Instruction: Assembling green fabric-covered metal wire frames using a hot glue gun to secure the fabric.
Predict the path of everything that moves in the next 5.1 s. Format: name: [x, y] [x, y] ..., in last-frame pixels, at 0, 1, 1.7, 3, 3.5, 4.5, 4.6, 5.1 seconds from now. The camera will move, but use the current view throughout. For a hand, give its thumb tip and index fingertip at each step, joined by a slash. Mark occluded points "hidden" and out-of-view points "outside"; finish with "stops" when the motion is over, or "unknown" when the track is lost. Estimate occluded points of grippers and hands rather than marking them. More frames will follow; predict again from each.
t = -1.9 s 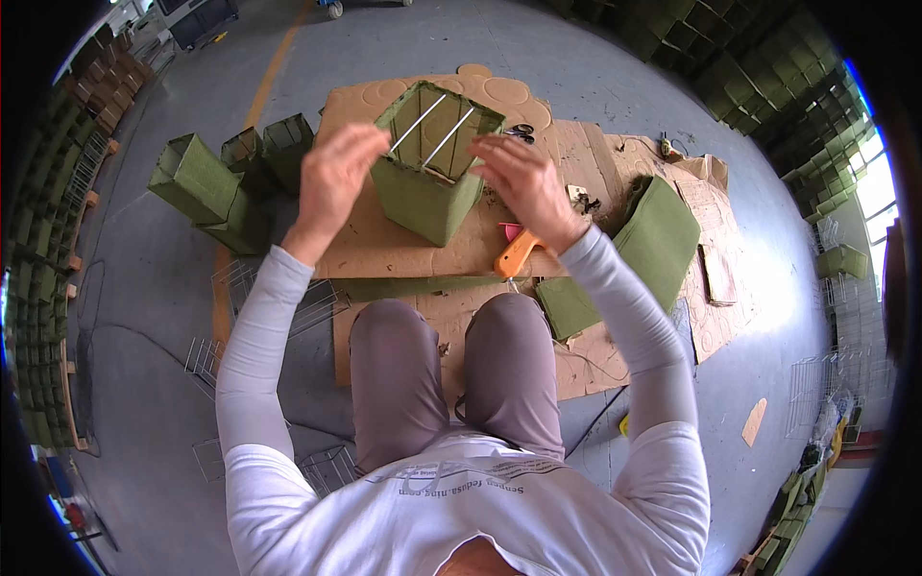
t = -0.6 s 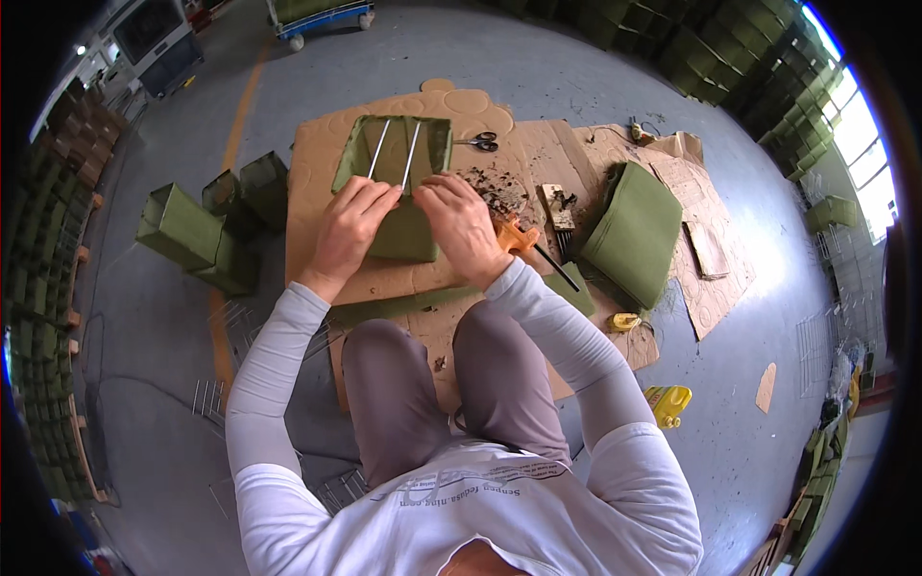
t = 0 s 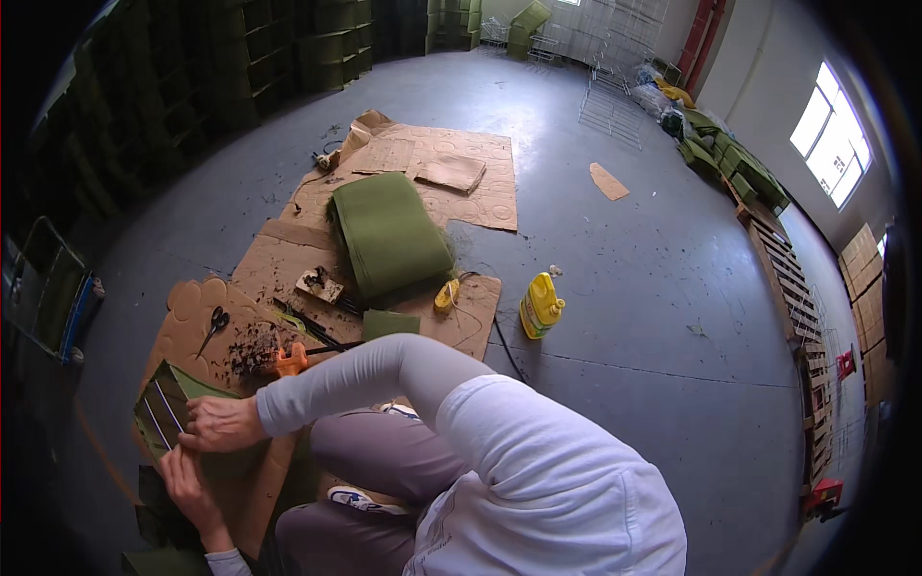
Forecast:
left hand: [190, 454]/[182, 448] [189, 461]/[182, 454] [187, 451]/[181, 452] [185, 462]/[173, 456] [199, 453]/[191, 455] [161, 436]/[152, 432] [145, 410]/[136, 402] [159, 390]/[154, 384]
right hand: [202, 446]/[200, 436] [204, 447]/[197, 438] [198, 447]/[205, 440] [197, 421]/[192, 416] [205, 424]/[199, 420] [192, 320]/[190, 324] [228, 306]/[225, 310] [232, 310]/[224, 308]

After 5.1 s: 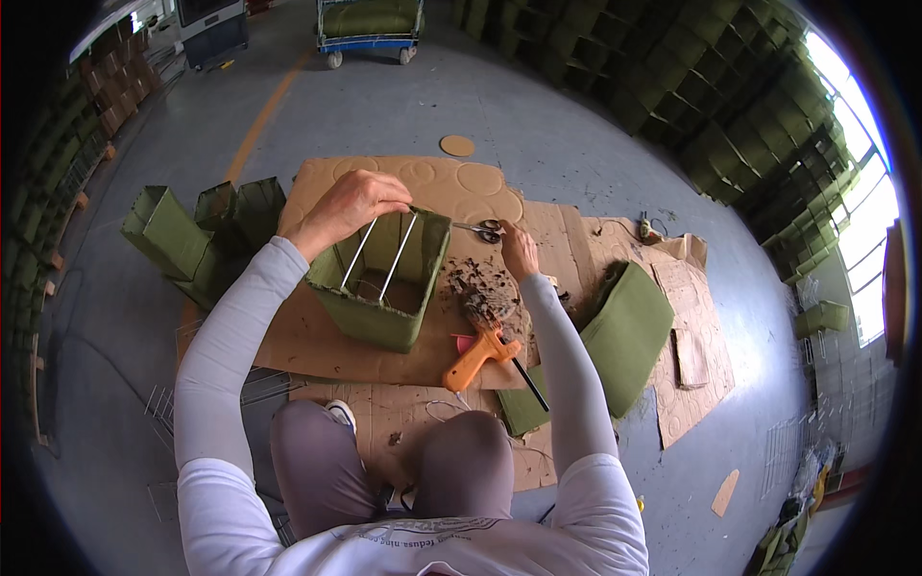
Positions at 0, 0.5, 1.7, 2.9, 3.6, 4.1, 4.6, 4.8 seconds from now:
black-handled scissors: [483, 230] [499, 236] [513, 231] [464, 224] [389, 295] [488, 321] [534, 323] [548, 322]
left hand: [408, 209]/[410, 198] [402, 210]/[396, 220] [401, 195]/[400, 209] [372, 173]/[385, 183] [318, 186]/[342, 195] [121, 323]/[133, 320] [143, 436]/[138, 428] [138, 404]/[134, 393]
right hand: [509, 236]/[506, 225] [505, 250]/[508, 234] [536, 240]/[508, 228] [486, 238]/[481, 210] [405, 327]/[435, 290] [492, 349]/[502, 316] [542, 358]/[561, 328] [543, 347]/[560, 321]

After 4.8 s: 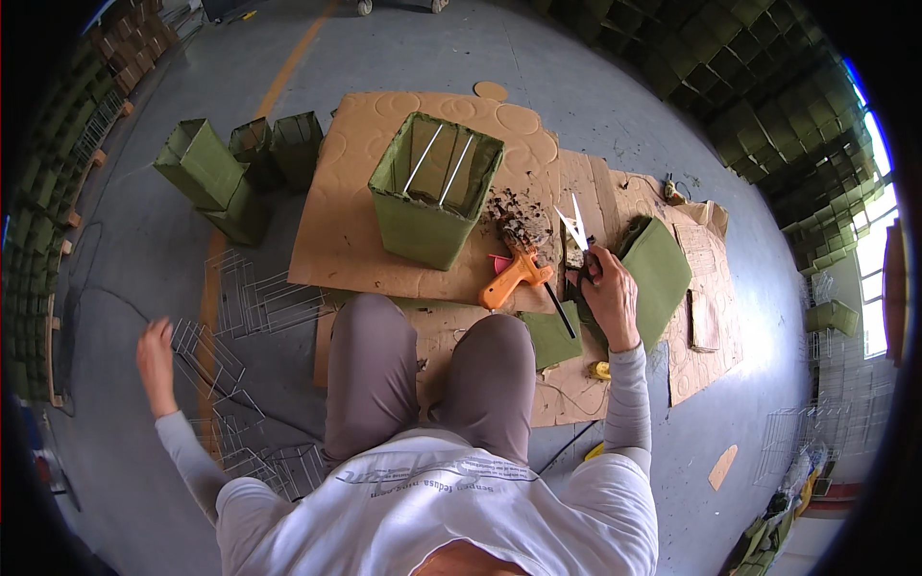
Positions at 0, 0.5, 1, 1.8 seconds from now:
black-handled scissors: [582, 243] [581, 261] [576, 264] [549, 215]
left hand: [167, 333]/[163, 322] [453, 217]/[471, 200] [438, 194]/[446, 184] [448, 186]/[446, 178]
right hand: [574, 273]/[590, 250] [580, 282]/[589, 265] [571, 286]/[583, 267] [571, 244]/[569, 200]

